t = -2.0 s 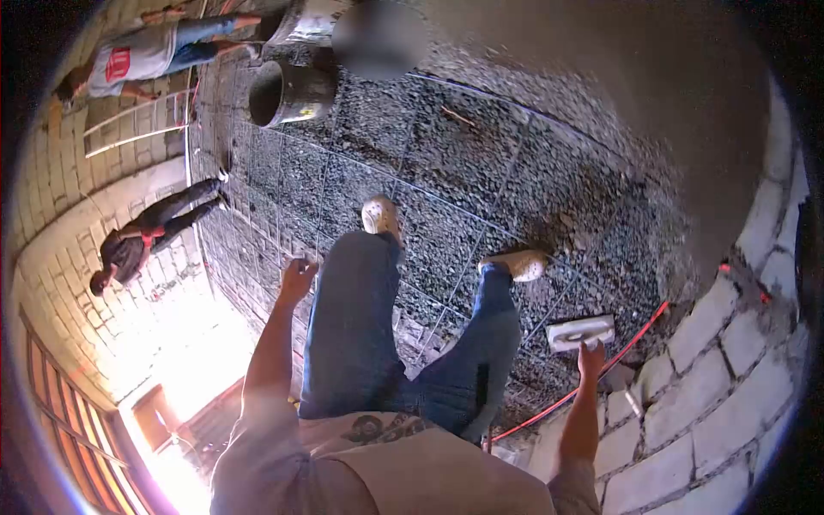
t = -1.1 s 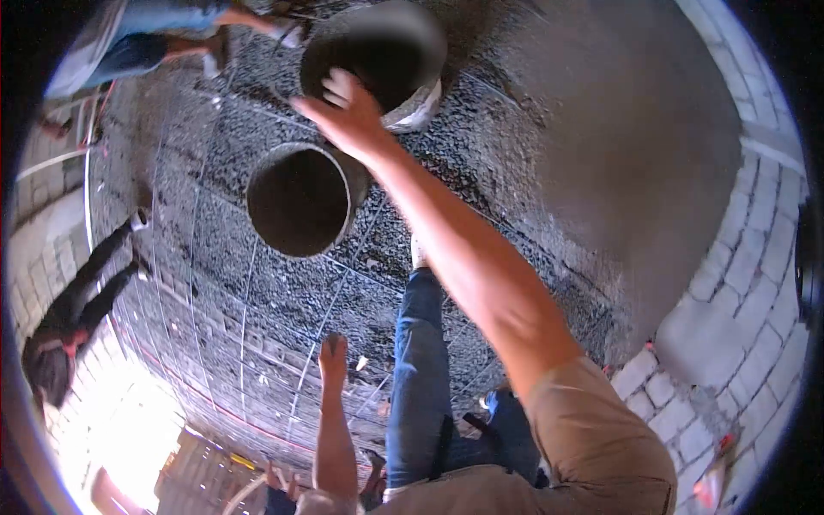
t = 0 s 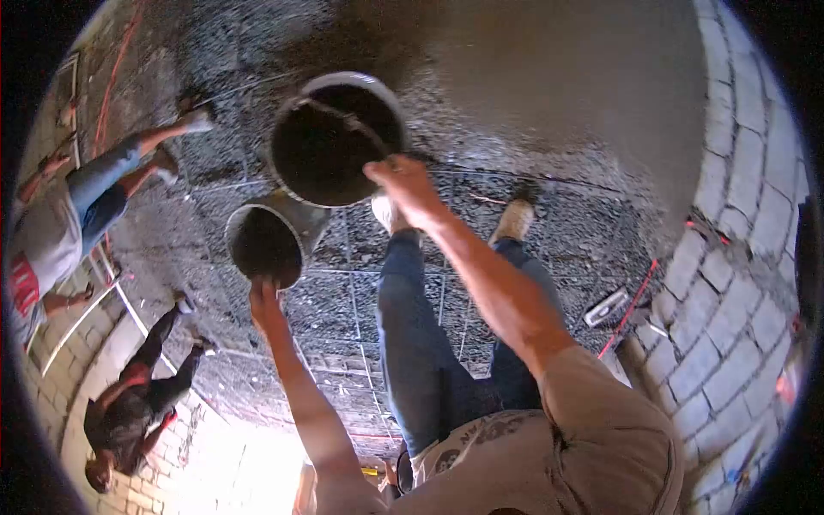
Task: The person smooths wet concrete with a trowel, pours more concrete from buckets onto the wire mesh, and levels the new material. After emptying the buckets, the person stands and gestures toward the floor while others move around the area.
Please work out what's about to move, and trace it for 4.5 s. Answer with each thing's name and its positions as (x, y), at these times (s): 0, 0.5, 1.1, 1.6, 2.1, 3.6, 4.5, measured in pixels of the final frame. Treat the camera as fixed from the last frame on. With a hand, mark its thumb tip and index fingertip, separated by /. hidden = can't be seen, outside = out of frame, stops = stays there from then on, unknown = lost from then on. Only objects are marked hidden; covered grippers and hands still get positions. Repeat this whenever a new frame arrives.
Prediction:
white cement-stained bucket with wire handle: (337, 139) (387, 156) (385, 172) (418, 151) (468, 184) (678, 176) (624, 184)
left hand: (262, 284)/(262, 275) (287, 147)/(291, 156) (301, 147)/(313, 151) (329, 150)/(333, 165) (467, 195)/(457, 205) (717, 316)/(721, 308) (692, 238)/(695, 211)
right hand: (370, 167)/(369, 172) (453, 174)/(458, 185) (487, 191)/(488, 195) (495, 177)/(518, 186) (594, 214)/(604, 218) (664, 278)/(660, 278) (618, 253)/(607, 250)

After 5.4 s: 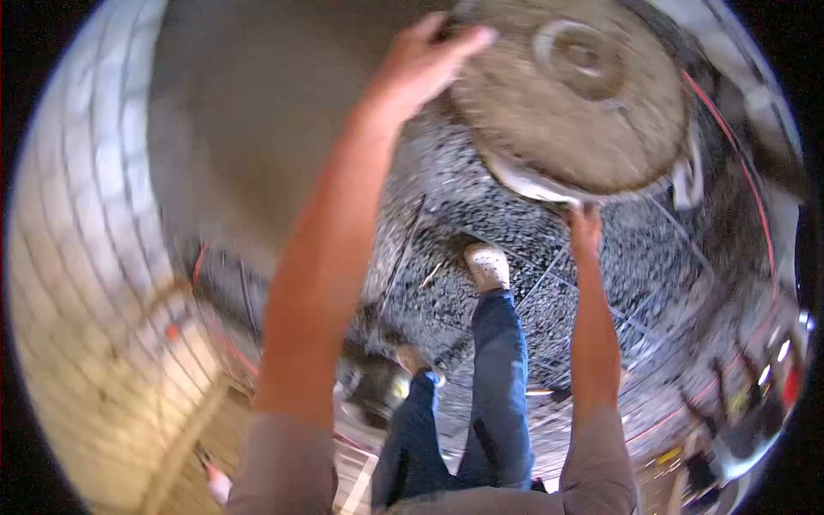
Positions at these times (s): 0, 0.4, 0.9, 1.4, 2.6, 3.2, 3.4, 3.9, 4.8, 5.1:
white cement-stained bucket with wire handle: (569, 100) (370, 186) (260, 435) (309, 420) hidden (392, 481) (392, 481) (392, 481) hidden hidden
dark bucket with yellow label: (373, 389) (373, 389) (373, 389) (373, 389) (381, 395) (366, 394) (379, 367) (475, 271) (481, 230) (472, 242)
left hand: (492, 38)/(457, 28) (243, 300)/(257, 273) (313, 465)/(307, 449) (353, 466)/(347, 460) (392, 418)/(394, 414) (371, 432)/(376, 426) (375, 425)/(383, 418) (424, 372)/(404, 353) (420, 281)/(422, 284) (386, 288)/(389, 289)
right hand: (572, 202)/(575, 196) (523, 236)/(540, 220) (239, 403)/(244, 391) (293, 427)/(294, 421) (364, 414)/(375, 403) (344, 432)/(357, 413) (380, 426)/(385, 407) (469, 330)/(494, 313) (541, 255)/(551, 256) (515, 287)/(532, 289)

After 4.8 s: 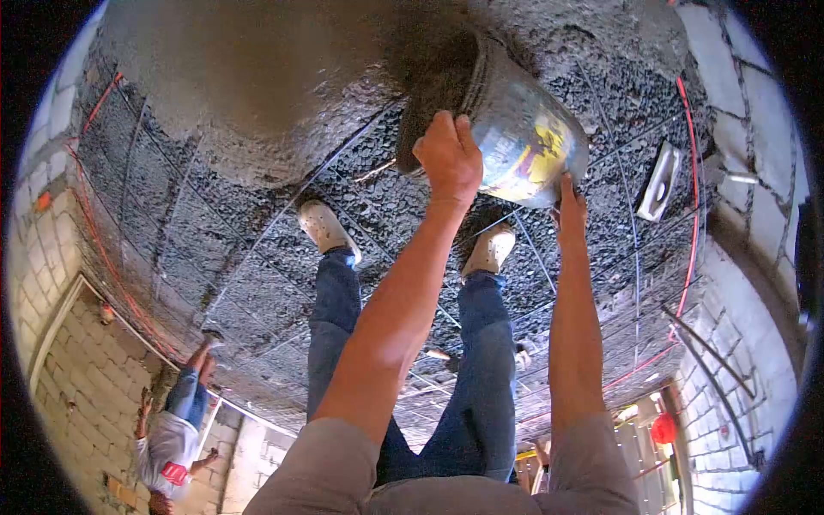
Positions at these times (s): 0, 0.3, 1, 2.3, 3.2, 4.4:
dark bucket with yellow label: (500, 126) (484, 121) (427, 109) (356, 160) (548, 209) (311, 375)
left hand: (463, 117)/(456, 125) (405, 106)/(400, 115) (326, 51)/(304, 59) (295, 120)/(310, 119) (419, 175)/(406, 171) (311, 401)/(299, 407)
right hand: (567, 174)/(561, 185) (552, 185)/(553, 202) (508, 193)/(536, 175) (687, 224)/(663, 184) (687, 204)/(670, 177) (528, 379)/(541, 357)

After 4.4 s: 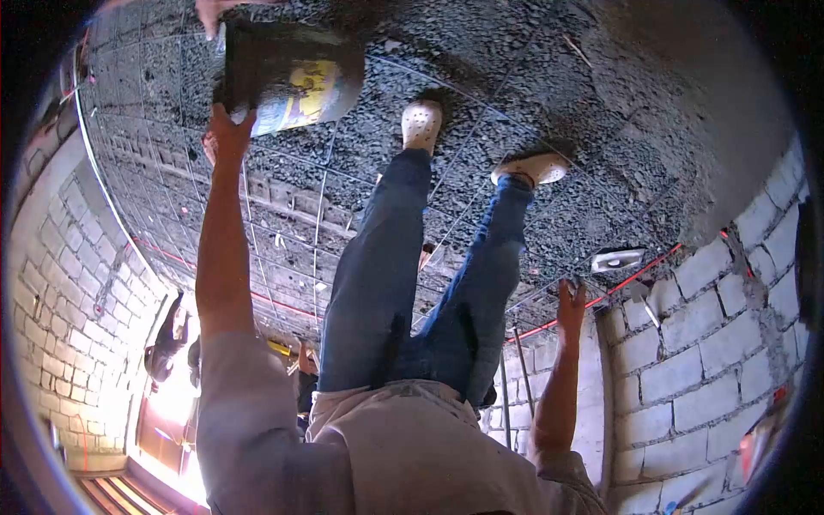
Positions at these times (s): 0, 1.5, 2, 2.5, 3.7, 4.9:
dark bucket with yellow label: (288, 80) (178, 330) stops
left hand: (256, 110)/(226, 105) (298, 263)/(284, 240) (686, 357)/(711, 264) (659, 399)/(691, 367) (590, 444)/(589, 439) (580, 446)/(581, 441)
right hand: (561, 283)/(573, 275) (634, 416)/(646, 405) (463, 371)/(454, 368) (568, 467)/(578, 457) (548, 482)/(537, 478) (507, 493)/(495, 489)

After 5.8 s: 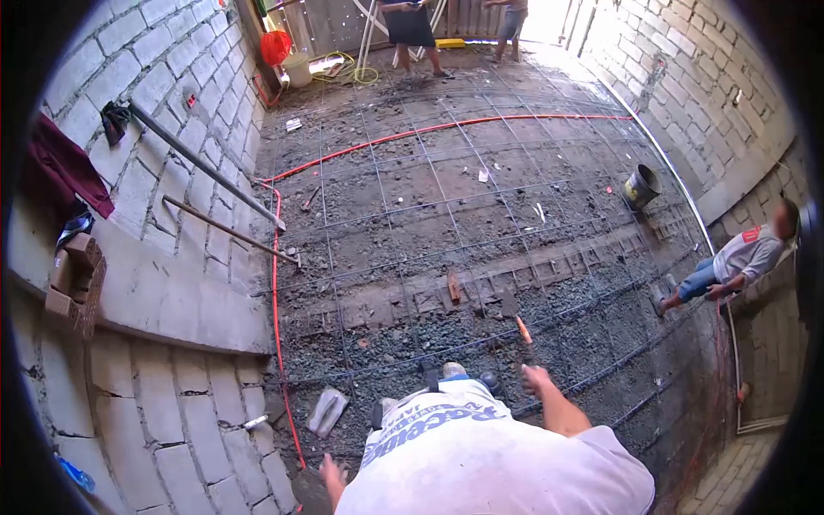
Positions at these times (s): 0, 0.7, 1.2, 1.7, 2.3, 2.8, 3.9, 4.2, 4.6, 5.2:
left hand: (324, 449)/(331, 452) (342, 403)/(339, 406) (343, 408)/(337, 414) (344, 398)/(335, 404) (340, 413)/(334, 419) (348, 396)/(334, 400) (371, 379)/(355, 375) (368, 370)/(351, 361) (363, 386)/(347, 381) (373, 381)/(357, 376)
right hand: (521, 364)/(522, 370) (433, 323)/(437, 315) (510, 357)/(517, 360) (507, 350)/(512, 354) (509, 338)/(511, 342) (431, 316)/(430, 302) (524, 356)/(529, 357) (517, 333)/(522, 335) (510, 340)/(517, 340) (517, 333)/(522, 333)

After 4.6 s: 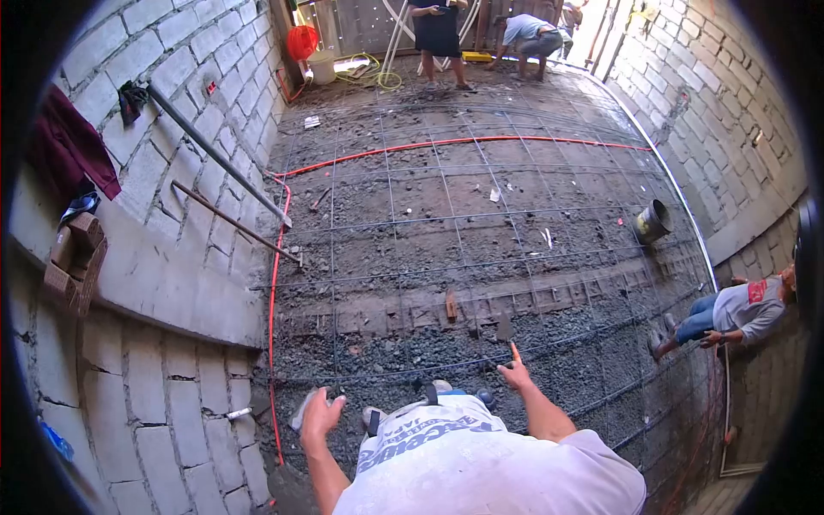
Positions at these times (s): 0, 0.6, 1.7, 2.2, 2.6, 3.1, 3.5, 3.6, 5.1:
left hand: (343, 399)/(329, 391) (353, 395)/(338, 387) (325, 395)/(320, 382) (307, 405)/(299, 393) (328, 406)/(315, 392) (310, 334)/(291, 312) (320, 436)/(297, 404) (311, 433)/(288, 399) (358, 497)/(374, 497)
right hand: (498, 368)/(505, 369) (506, 363)/(512, 363) (491, 454)/(500, 458) (494, 411)/(505, 413) (499, 366)/(508, 364) (487, 335)/(490, 334) (479, 333)/(482, 330) (472, 330)/(476, 330) (303, 309)/(307, 305)

